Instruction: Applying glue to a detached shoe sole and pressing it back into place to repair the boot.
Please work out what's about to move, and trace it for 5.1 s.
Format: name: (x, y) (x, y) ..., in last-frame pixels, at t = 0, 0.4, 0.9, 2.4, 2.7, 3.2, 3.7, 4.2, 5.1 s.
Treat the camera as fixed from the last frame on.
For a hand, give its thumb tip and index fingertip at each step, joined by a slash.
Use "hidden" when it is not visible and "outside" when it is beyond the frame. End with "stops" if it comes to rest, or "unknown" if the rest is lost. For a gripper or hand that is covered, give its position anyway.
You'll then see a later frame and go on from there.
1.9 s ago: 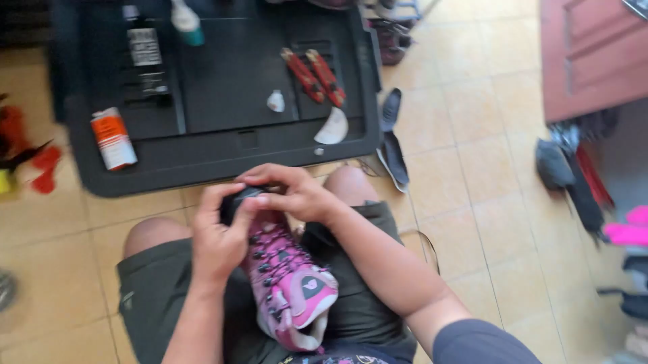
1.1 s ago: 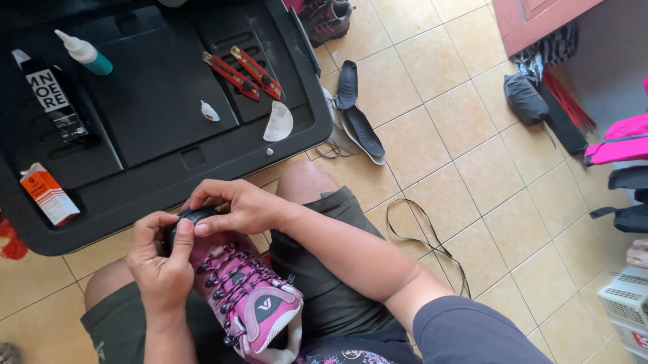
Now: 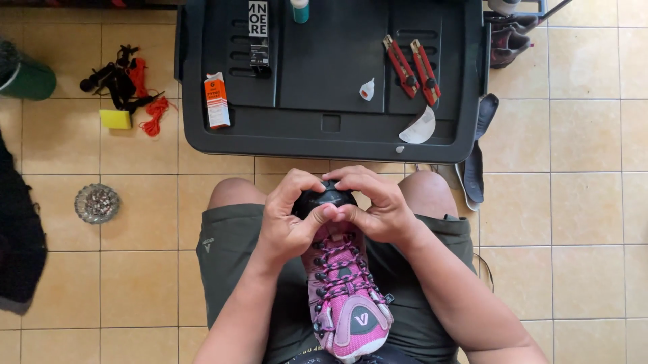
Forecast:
pink hiking boot with black toe: (341, 271) (340, 271) (339, 270) (337, 274) (349, 269) (358, 254) (361, 230) (354, 223) (341, 229)
left hand: (336, 207)/(323, 190) (338, 207)/(332, 189) (334, 203)/(328, 186) (338, 200)/(330, 188) (311, 216)/(335, 172) (358, 225)/(351, 176) (361, 238)/(344, 171) (356, 233)/(339, 169) (319, 201)/(316, 158)
right hand: (331, 215)/(335, 188) (333, 213)/(336, 191) (336, 212)/(339, 185) (336, 208)/(338, 188) (359, 206)/(366, 161) (346, 200)/(365, 139) (374, 164)/(382, 127) (340, 198)/(353, 152) (357, 177)/(359, 174)

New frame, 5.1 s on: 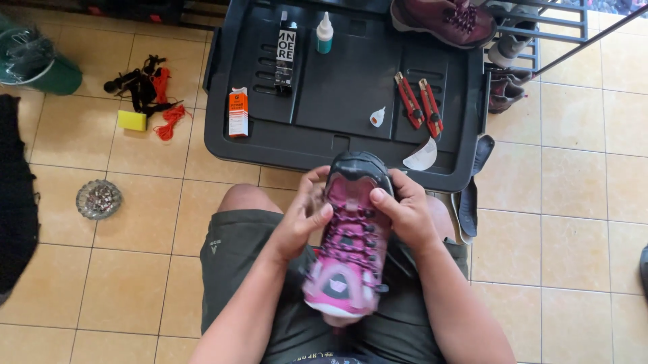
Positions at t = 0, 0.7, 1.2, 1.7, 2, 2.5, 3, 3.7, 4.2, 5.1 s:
pink hiking boot with black toe: (351, 235) (335, 242) (336, 242) (336, 248) (335, 247) (328, 251) (329, 262) (328, 264) (328, 262) (323, 260)
left hand: (333, 207)/(332, 168) (354, 230)/(330, 159) (347, 216)/(332, 161) (356, 205)/(330, 169) (346, 209)/(338, 163) (325, 197)/(331, 175) (344, 215)/(337, 186) (342, 211)/(331, 196) (339, 206)/(327, 192) (335, 201)/(326, 188)
right hand: (370, 188)/(371, 185) (365, 180)/(355, 192) (370, 184)/(360, 193) (364, 176)/(364, 195) (365, 175)/(363, 194) (354, 223)/(355, 173) (343, 218)/(340, 189) (340, 215)/(334, 199) (337, 223)/(343, 174) (334, 211)/(334, 180)

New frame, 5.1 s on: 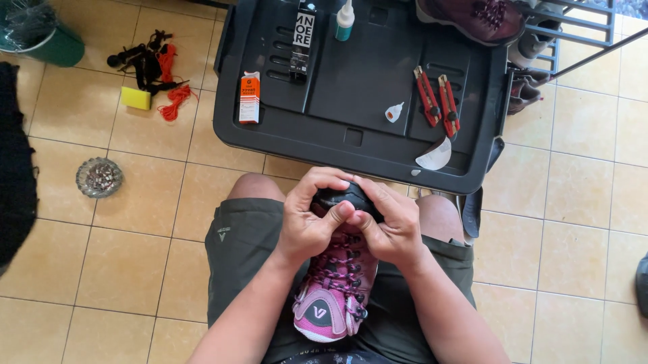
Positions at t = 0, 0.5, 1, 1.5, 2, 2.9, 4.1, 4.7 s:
left hand: (355, 202)/(346, 187) (351, 205)/(342, 191) (348, 205)/(339, 193) (348, 204)/(339, 192) (342, 193)/(334, 184) (344, 191)/(337, 181) (351, 202)/(335, 185) (351, 202)/(334, 185)
right hand: (352, 212)/(354, 179) (349, 213)/(352, 179) (348, 213)/(349, 180) (346, 213)/(350, 179) (345, 206)/(350, 170) (361, 202)/(355, 172) (361, 201)/(358, 195) (362, 199)/(361, 194)

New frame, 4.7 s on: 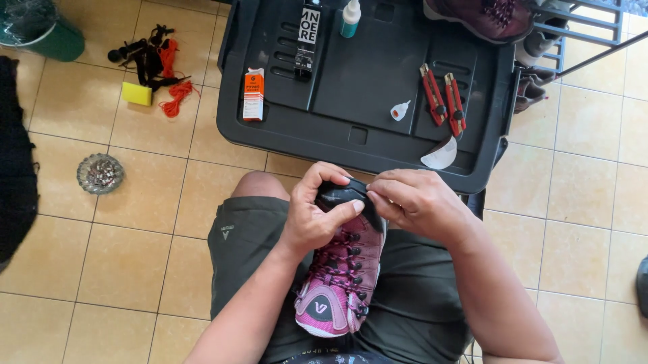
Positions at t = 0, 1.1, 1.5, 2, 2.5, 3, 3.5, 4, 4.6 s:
pink hiking boot with black toe: (342, 259) (346, 242) (345, 233) (336, 231) (337, 243) (344, 257) (346, 258) (345, 259) (343, 263)
small white glue bottle: (400, 111) (400, 111) (400, 111) (406, 110) (397, 138) (406, 194) (401, 198) (400, 205) (394, 208)
left hand: (360, 203)/(343, 185) (354, 176)/(342, 160) (350, 172)/(328, 142) (345, 177)/(330, 151) (347, 189)/(322, 163) (359, 207)/(329, 178) (367, 208)/(345, 194) (368, 213)/(348, 201) (366, 218)/(346, 204)
right hand: (371, 200)/(369, 194) (372, 163)/(368, 162) (401, 132)/(427, 111) (396, 113)/(404, 110) (384, 151)/(388, 132) (408, 207)/(405, 191) (405, 208)/(403, 195) (402, 216)/(401, 202) (404, 224)/(407, 210)

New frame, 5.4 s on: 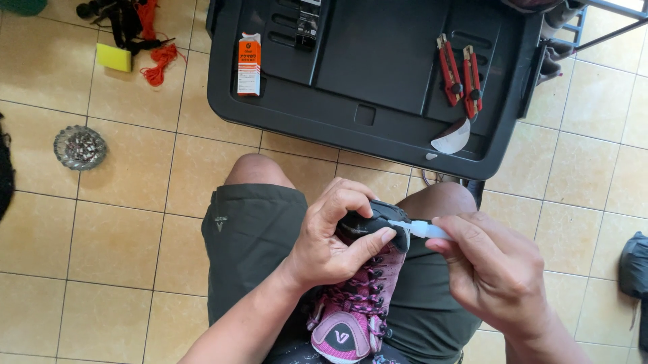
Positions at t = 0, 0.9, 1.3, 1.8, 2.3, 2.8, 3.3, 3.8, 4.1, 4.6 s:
pink hiking boot with black toe: (357, 283) (361, 280) (362, 280) (362, 279) (362, 279) (362, 279) (361, 279) (357, 271) (356, 258) (354, 250)
small white glue bottle: (427, 231) (425, 235) (425, 234) (423, 232) (427, 231) (430, 235) (432, 229) (453, 143) (414, 85) (404, 86)
left hand: (390, 232)/(367, 215) (385, 230)/(361, 212) (384, 230)/(361, 211) (384, 230)/(361, 210) (384, 230)/(359, 210) (382, 228)/(357, 209) (379, 228)/(352, 207) (371, 218)/(343, 202) (367, 209)/(340, 194) (373, 208)/(347, 189)
right hand: (435, 238)/(439, 225) (436, 240)/(436, 232) (428, 242)/(433, 230) (429, 239)/(431, 227) (432, 234)/(434, 227) (428, 240)/(434, 228) (431, 234)/(437, 224) (440, 152)/(452, 138) (402, 94)/(416, 85) (396, 97)/(413, 80)

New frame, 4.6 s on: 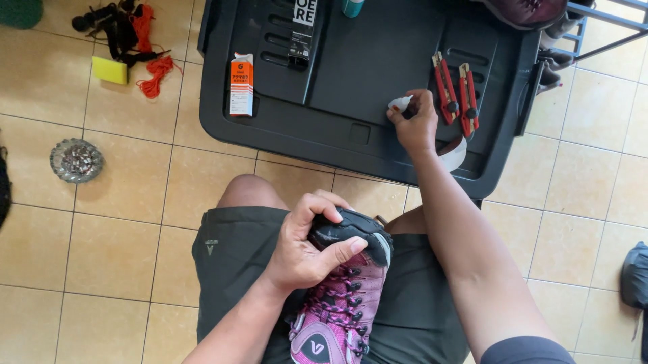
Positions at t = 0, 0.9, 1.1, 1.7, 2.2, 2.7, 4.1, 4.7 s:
pink hiking boot with black toe: (341, 288) (351, 335) (349, 336) (352, 335) stops
small white glue bottle: (399, 104) (405, 126) stops
left hand: (361, 243)/(335, 223) (388, 294)/(360, 266) (387, 297)/(358, 268) (393, 296)/(368, 272) (390, 292)/(367, 274) (394, 293)/(368, 273) (391, 293)/(365, 273) (388, 289)/(366, 271)
right hand: (391, 113)/(408, 96) (382, 262)/(387, 258) (377, 263)/(389, 260) (379, 259)/(388, 257) (373, 255)/(380, 252) (375, 254)/(381, 252) stops

